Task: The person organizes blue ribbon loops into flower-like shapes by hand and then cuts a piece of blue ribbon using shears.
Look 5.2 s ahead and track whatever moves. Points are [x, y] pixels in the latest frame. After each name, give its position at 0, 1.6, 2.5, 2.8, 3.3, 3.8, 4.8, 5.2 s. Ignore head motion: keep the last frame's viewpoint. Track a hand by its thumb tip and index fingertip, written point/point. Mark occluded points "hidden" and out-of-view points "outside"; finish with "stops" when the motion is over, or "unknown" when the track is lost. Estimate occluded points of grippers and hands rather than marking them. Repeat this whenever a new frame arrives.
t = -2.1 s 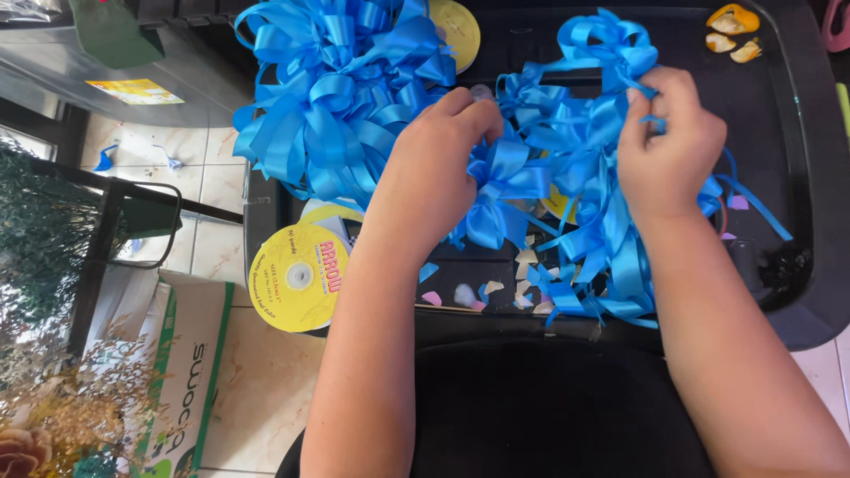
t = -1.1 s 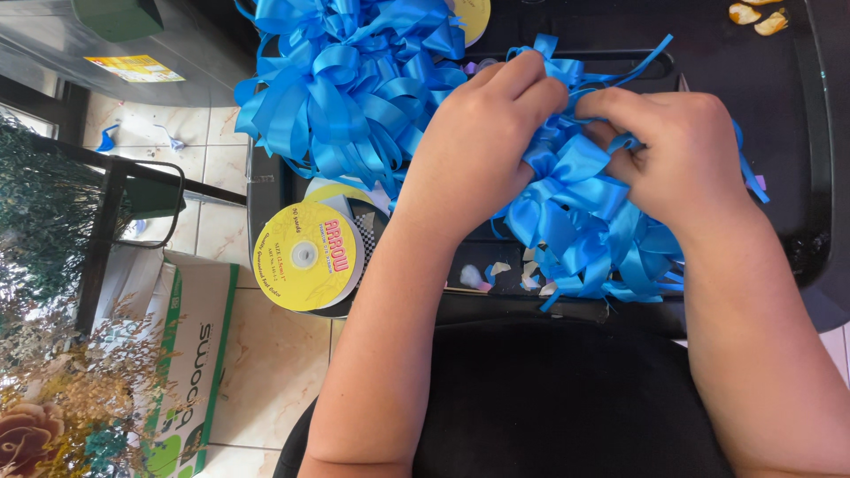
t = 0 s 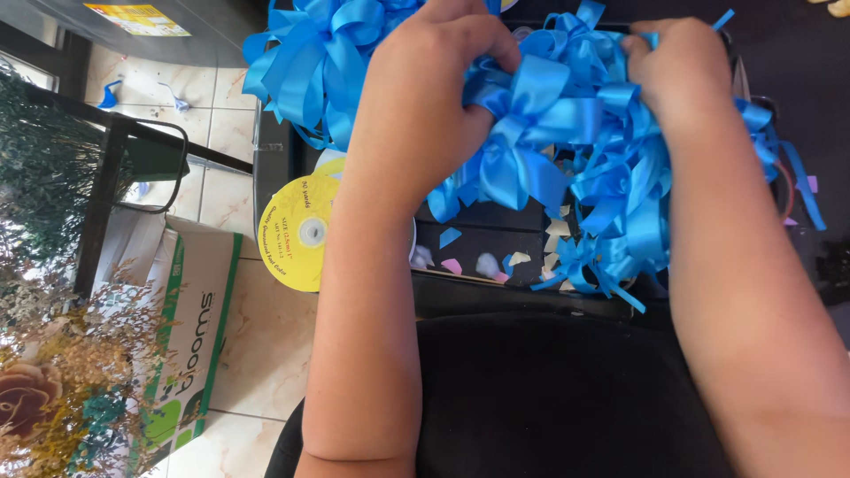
bunch of blue ribbon bows: [584, 153] [708, 223] [689, 213] [691, 211] [685, 171] [626, 197] [626, 199] [621, 208]
left hand: [459, 113]/[509, 69] [713, 107]/[821, 45] [594, 145]/[716, 62] [616, 132]/[711, 90] [514, 93]/[564, 38] [578, 113]/[600, 53] [586, 126]/[625, 76] [612, 105]/[639, 86]
right hand: [630, 37]/[633, 23] [849, 144]/outside [798, 129]/[804, 129] [741, 126]/[745, 126] [825, 48]/[780, 42] [617, 118]/[644, 72] [627, 127]/[671, 78] [638, 138]/[648, 79]

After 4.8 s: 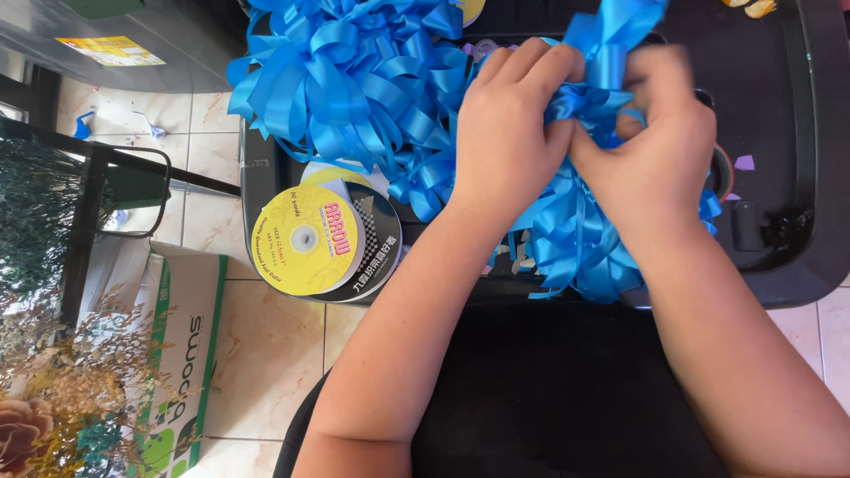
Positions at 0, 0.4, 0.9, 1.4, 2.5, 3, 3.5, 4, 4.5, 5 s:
bunch of blue ribbon bows: [584, 193] [581, 201] [588, 198] [586, 204] [585, 205] [554, 187] [563, 176] [555, 172] [562, 180] [566, 189]
left hand: [543, 130]/[571, 85] [564, 110]/[583, 93] [553, 133]/[580, 86] [571, 127]/[576, 96] [368, 63]/[377, 103] [471, 88]/[500, 80] [543, 106]/[561, 81] [525, 100]/[568, 57] [543, 104]/[576, 62] [542, 99]/[547, 64]
right hand: [580, 129]/[611, 85] [590, 138]/[592, 87] [603, 120]/[591, 87] [597, 117]/[579, 105] [592, 121]/[577, 112] [542, 104]/[535, 94] [567, 81]/[585, 83] [576, 103]/[565, 91] [570, 99]/[565, 88] [561, 116]/[561, 113]

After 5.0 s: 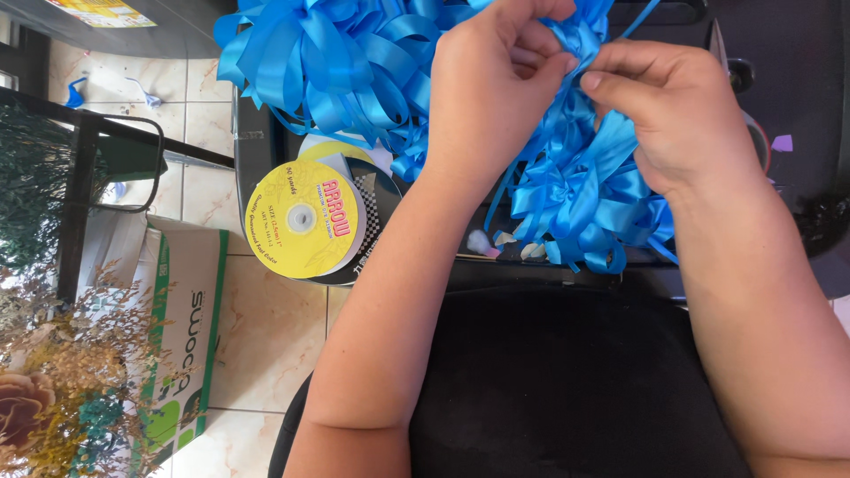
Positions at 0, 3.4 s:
left hand: [564, 61]/[572, 18] [452, 66]/[456, 62]

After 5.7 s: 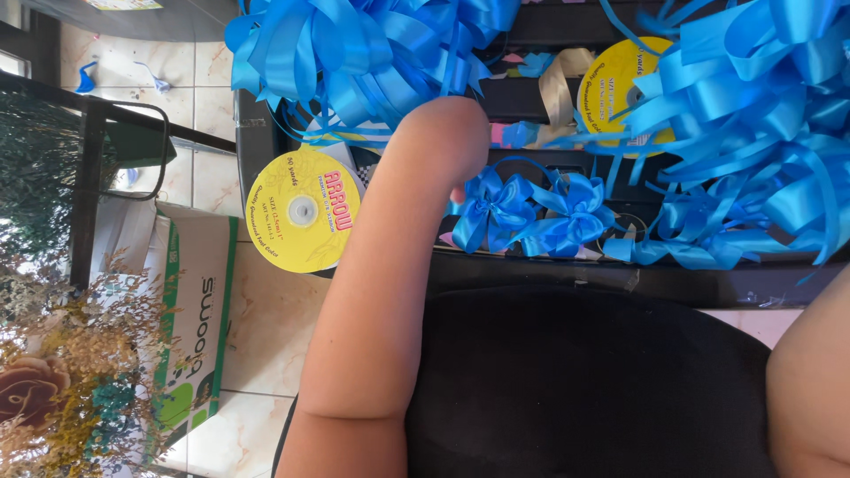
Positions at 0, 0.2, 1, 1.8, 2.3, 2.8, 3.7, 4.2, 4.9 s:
bunch of blue ribbon bows: hidden hidden [711, 107] [662, 135] [710, 125] [747, 117] [659, 124] [641, 138] [625, 161]
small blue ribbon bow: [494, 208] [498, 212] [608, 35] hidden hidden hidden hidden hidden hidden
small blue ribbon bow: [571, 215] [571, 215] [571, 215] [571, 215] [571, 215] [572, 13] [556, 23] [533, 32] hidden
left hand: [454, 185]/[459, 155] [473, 176]/[485, 166] [592, 27]/[615, 17] [654, 15]/outside [599, 148]/[582, 132] [562, 11]/[543, 4] [558, 45]/[554, 15] [526, 52]/[523, 6] [611, 47]/[608, 17]

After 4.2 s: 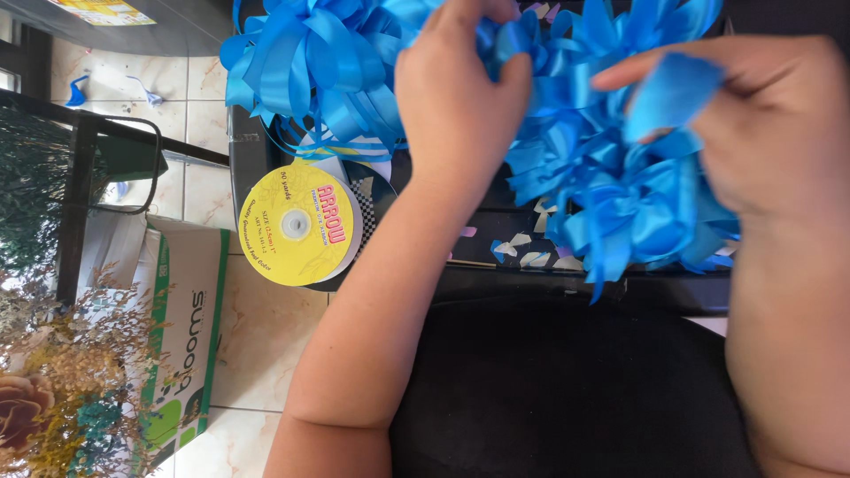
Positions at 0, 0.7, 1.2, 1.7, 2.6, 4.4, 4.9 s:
bunch of blue ribbon bows: [618, 146] [603, 168] [596, 169] [609, 175] [613, 178] [583, 135] [526, 111]
left hand: [507, 65]/[503, 22] [585, 61]/[582, 32] [574, 52]/[586, 11] [578, 96]/[668, 25] [553, 84]/[604, 37] [587, 55]/outside [525, 57]/[532, 58]
right hand: [639, 64]/[609, 71] [582, 97]/[585, 128] [641, 87]/[638, 57] [630, 72]/[644, 76] [628, 103]/[630, 96] outside/[563, 6] unknown

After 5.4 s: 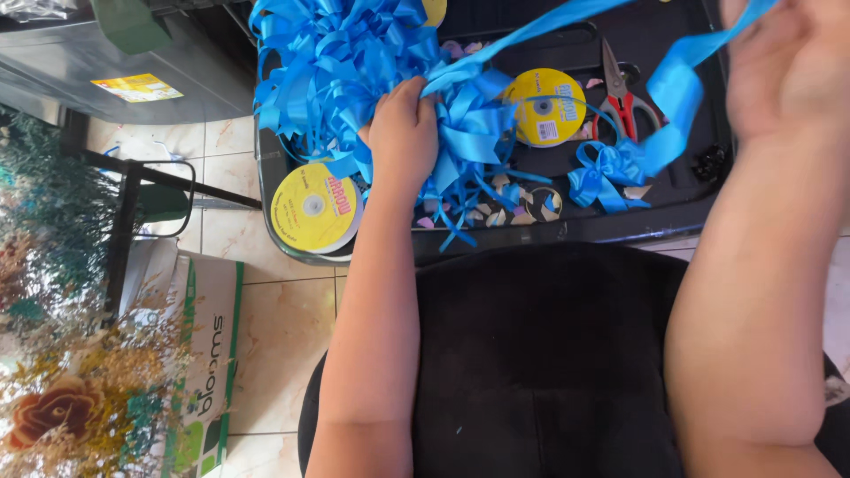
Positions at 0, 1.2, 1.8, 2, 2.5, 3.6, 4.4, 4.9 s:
bunch of blue ribbon bows: [452, 126] [502, 139] [513, 163] [512, 164] [506, 166] [520, 158] [506, 158] [516, 158]
small blue ribbon bow: [608, 174] [642, 90] [552, 121] [540, 124] [527, 136] hidden hidden hidden
left hand: [426, 96]/[435, 95] [474, 76]/[489, 74] [515, 85]/[509, 118] [518, 120]/[520, 86] [509, 146]/[524, 97] [510, 121]/[542, 101] [480, 80]/[479, 119] [484, 87]/[483, 124]
right hand: outside [707, 50]/outside [559, 115]/[553, 93] [563, 96]/[558, 67] [549, 114]/[538, 78] [588, 79]/[608, 63] [568, 123]/[543, 98] [627, 52]/[610, 68]

